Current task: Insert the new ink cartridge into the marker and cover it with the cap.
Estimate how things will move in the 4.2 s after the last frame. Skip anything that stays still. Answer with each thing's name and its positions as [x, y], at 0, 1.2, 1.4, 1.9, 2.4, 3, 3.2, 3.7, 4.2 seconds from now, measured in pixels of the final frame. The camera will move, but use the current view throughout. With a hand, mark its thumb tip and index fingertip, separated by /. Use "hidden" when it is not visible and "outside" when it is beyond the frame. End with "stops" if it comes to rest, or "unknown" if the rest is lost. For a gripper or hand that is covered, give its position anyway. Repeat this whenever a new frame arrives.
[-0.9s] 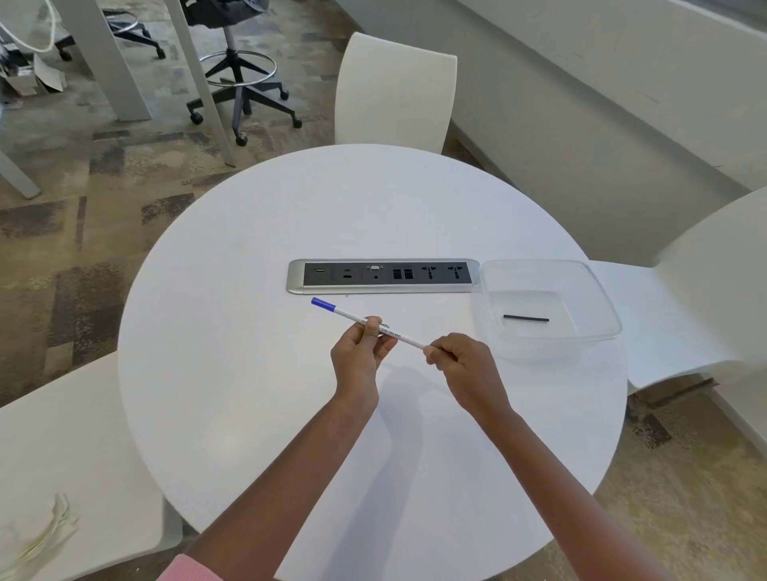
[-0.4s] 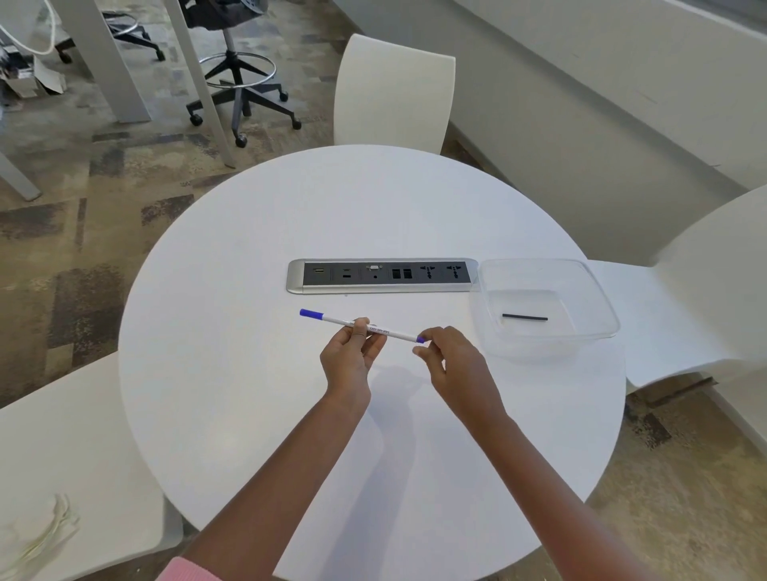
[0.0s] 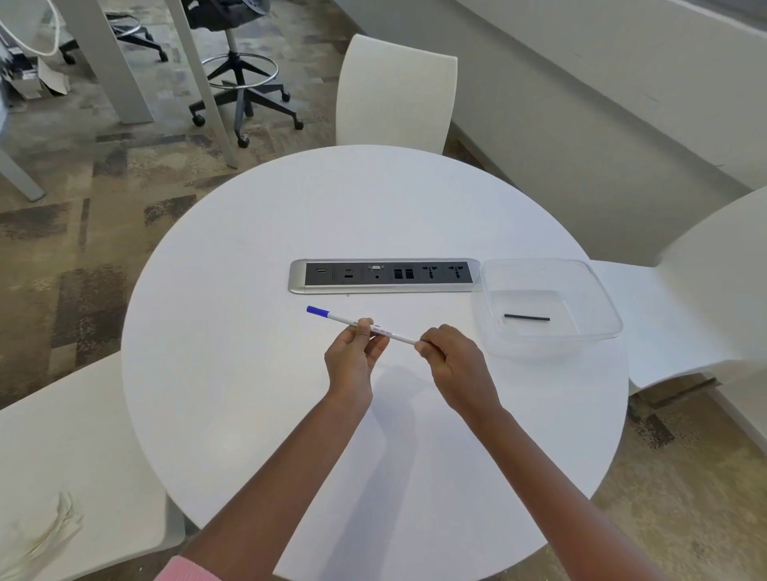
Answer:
white marker with blue cap: [366, 327] [363, 316] [363, 316] [355, 314] [355, 314] [359, 318] [365, 325] [385, 337] [391, 339]
left hand: [366, 320]/[375, 320] [363, 309]/[371, 309] [364, 309]/[372, 309] [358, 306]/[362, 308] [358, 304]/[362, 306] [364, 312]/[371, 313] [366, 318]/[374, 321] [364, 333]/[365, 332] [352, 360]/[337, 329]
right hand: [421, 341]/[423, 355] [427, 326]/[427, 332] [424, 327]/[421, 335] [425, 329]/[409, 342] [415, 324]/[416, 328] [418, 339]/[419, 353] [414, 355]/[410, 367] [399, 360]/[400, 367] [394, 366]/[398, 357]

